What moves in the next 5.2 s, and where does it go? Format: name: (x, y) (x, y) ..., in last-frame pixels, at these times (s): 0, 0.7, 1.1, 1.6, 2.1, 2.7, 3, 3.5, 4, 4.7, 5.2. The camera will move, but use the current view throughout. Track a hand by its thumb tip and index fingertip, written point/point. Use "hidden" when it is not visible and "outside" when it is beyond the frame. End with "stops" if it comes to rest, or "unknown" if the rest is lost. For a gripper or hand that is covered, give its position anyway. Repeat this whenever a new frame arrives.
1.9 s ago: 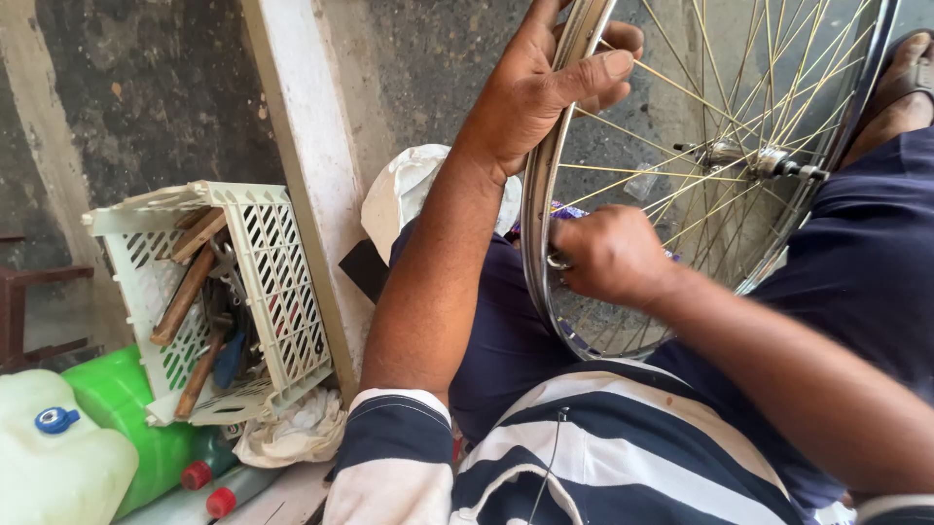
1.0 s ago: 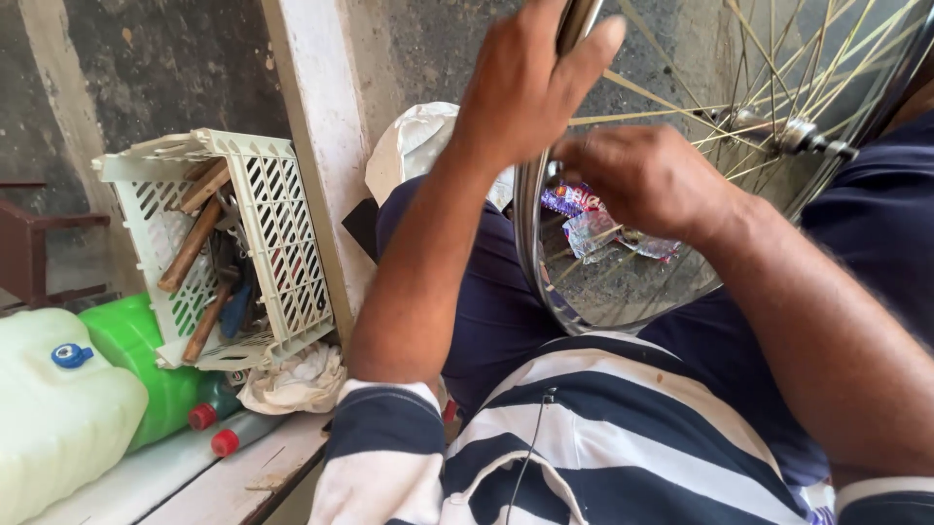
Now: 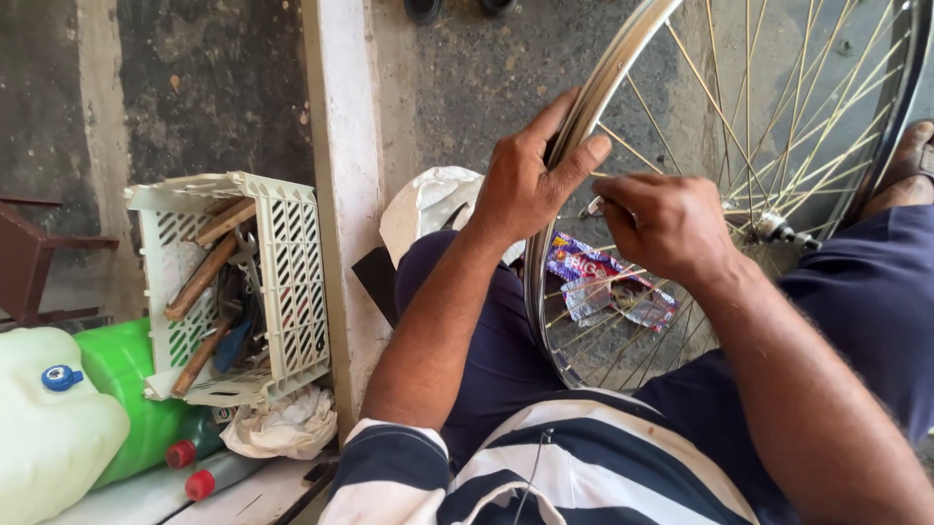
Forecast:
spoked bicycle wheel: (744, 216) (724, 218) (726, 222) (729, 218) (727, 216) (726, 218) (725, 219) (728, 215) (722, 216) (734, 210) (714, 216)
round metal spoke wrench: (594, 207) (567, 272) (551, 279) (550, 275) (550, 275) (548, 270) (547, 271) (547, 272) (543, 272) (554, 271) (571, 278)
left hand: (602, 142)/(581, 83) (597, 100)/(583, 94) (599, 107)/(592, 94) (599, 103)/(587, 102) (595, 102)/(586, 72) (595, 103)/(589, 78) (597, 102)/(591, 83) (591, 101)/(581, 95) (590, 100)/(578, 111) (573, 198)/(523, 139) (585, 104)/(551, 114)
right hand: (607, 199)/(598, 191) (571, 296)/(570, 276) (562, 297)/(557, 285) (544, 295)/(555, 264) (551, 308)/(543, 270) (545, 298)/(549, 256) (542, 292)/(550, 267) (556, 284)/(549, 273) (550, 290)/(542, 249) (548, 300)/(545, 270) (578, 295)/(580, 276)

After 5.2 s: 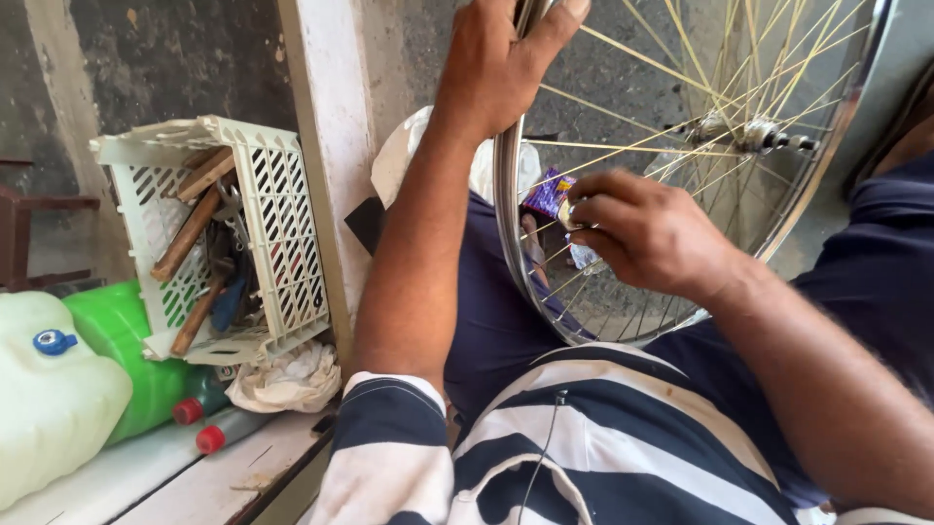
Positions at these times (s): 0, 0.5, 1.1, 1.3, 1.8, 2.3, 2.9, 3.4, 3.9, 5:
spoked bicycle wheel: (731, 133) (730, 127) (731, 133) (733, 131) (737, 125) (741, 127) (734, 130) (738, 130) (740, 129) (754, 129)
round metal spoke wrench: (571, 214) (542, 229) (538, 229) (539, 225) (537, 224) (535, 224) (541, 225) (543, 223) (549, 221) (543, 234)
left hand: (582, 5)/(543, 23) outside/(554, 29) (576, 5)/(558, 19) outside/(556, 28) outside/(563, 21) outside/(564, 23) (581, 3)/(563, 24) outside/(556, 30) outside/(558, 36) outside/(573, 2)
right hand: (578, 233)/(580, 212) (548, 237)/(542, 213) (546, 249)/(553, 221) (537, 256)/(535, 220) (548, 241)/(561, 215) (539, 232)/(544, 220) (547, 251)/(550, 224) (551, 244)/(560, 211) (547, 239)/(546, 212) (554, 232)/(557, 209)

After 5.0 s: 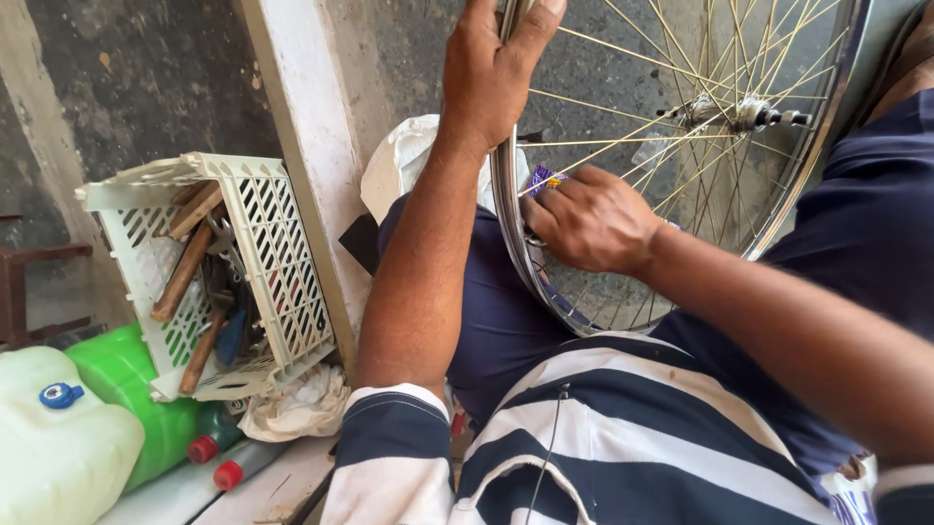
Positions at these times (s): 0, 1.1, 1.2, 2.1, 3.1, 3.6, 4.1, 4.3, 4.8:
round metal spoke wrench: (533, 236) (559, 188) (569, 146) (532, 230) (532, 228) (531, 230) (526, 226) stops
left hand: (552, 1)/(536, 7) (538, 100)/(491, 38) (537, 59)/(517, 26) (540, 8)/(522, 32) (540, 0)/(520, 41) (536, 8)/(525, 27) (535, 10)/(520, 36) (535, 8)/(520, 37) (534, 102)/(472, 39)
right hand: (544, 233)/(544, 209) (568, 206)/(557, 177) (570, 174)/(571, 141) (531, 252)/(530, 221) (531, 242)/(531, 220) (531, 251)/(524, 222) (542, 244)/(551, 225) (532, 235)/(531, 215) (529, 242)/(524, 220)

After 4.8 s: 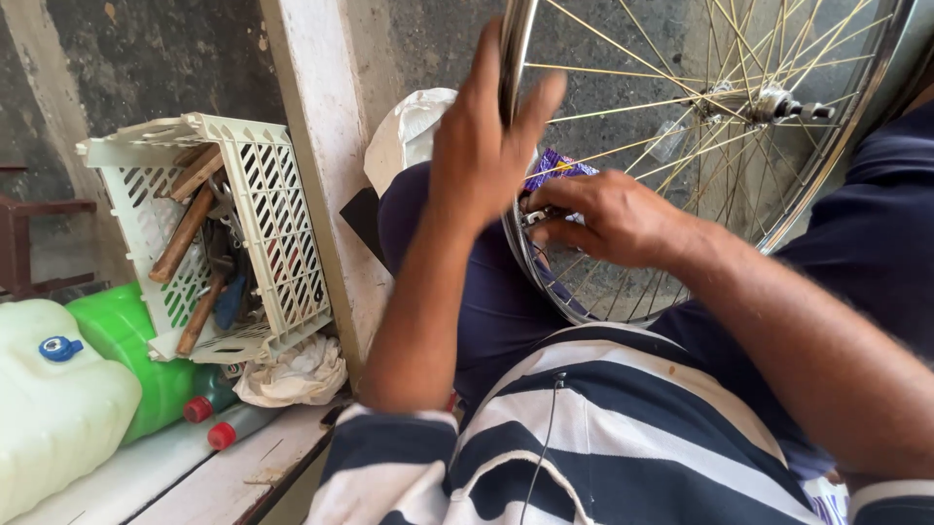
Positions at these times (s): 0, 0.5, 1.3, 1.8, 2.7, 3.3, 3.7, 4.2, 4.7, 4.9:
round metal spoke wrench: (534, 217) (532, 153) (545, 128) (547, 140) (548, 230) (552, 240) stops
left hand: (553, 91)/(491, 20) (576, 15)/(546, 7) (585, 17)/outside (584, 10)/outside (578, 3)/(555, 26) (576, 6)/(556, 26) (577, 10)/(552, 30) (577, 11)/(559, 6) (579, 11)/(556, 13) (579, 13)/outside
right hand: (538, 235)/(534, 213) (551, 156)/(538, 140) (555, 139)/(558, 148) (565, 155)/(550, 139) (555, 251)/(548, 229) (557, 256)/(563, 233) (558, 256)/(559, 237) (566, 251)/(566, 237) (559, 265)/(555, 236) (557, 265)/(545, 236)

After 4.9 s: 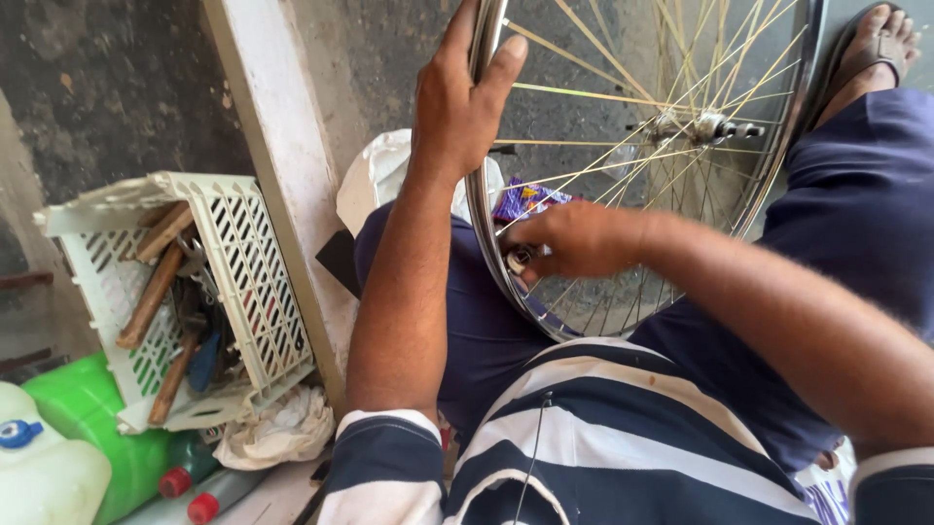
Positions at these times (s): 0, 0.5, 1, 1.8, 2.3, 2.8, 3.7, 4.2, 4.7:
round metal spoke wrench: (521, 258) (508, 265) (510, 239) hidden hidden (521, 253) (520, 250) (525, 256) (530, 261)
left hand: (519, 46)/outside (515, 47)/outside (520, 42)/outside (521, 32)/outside (529, 33)/(508, 46) (525, 35)/(506, 62) (522, 37)/(507, 32) (523, 32)/outside (519, 40)/(512, 10)
right hand: (527, 282)/(513, 254) (522, 259)/(519, 244) (526, 275)/(527, 265) (536, 248)/(531, 233) (521, 273)/(520, 256) (524, 273)/(523, 261) (524, 279)/(526, 263) (524, 275)/(524, 269) (530, 293)/(531, 275)

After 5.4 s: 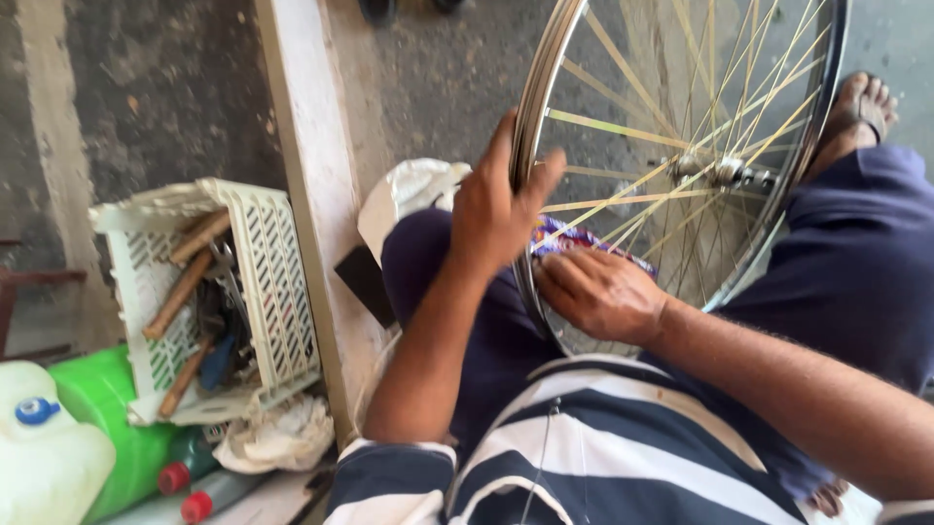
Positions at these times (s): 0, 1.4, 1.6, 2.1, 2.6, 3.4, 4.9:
spoked bicycle wheel: (706, 169) (715, 216) (700, 199) (690, 178) (695, 170) (704, 165) (720, 166)
round metal spoke wrench: hidden (565, 220) (558, 205) (578, 228) (554, 275) (554, 271) (563, 284)
left hand: (556, 160)/(509, 111) (609, 126)/(583, 101) (584, 108)/(561, 88) (558, 103)/(527, 52) (554, 109)/(523, 55) (561, 107)/(532, 60) (528, 105)/(525, 72)
right hand: (560, 296)/(540, 270) (565, 229)/(573, 226) (566, 224)/(572, 220) (570, 251)/(579, 232) (555, 278)/(547, 260) (555, 286)/(555, 257) (562, 302)/(563, 280)

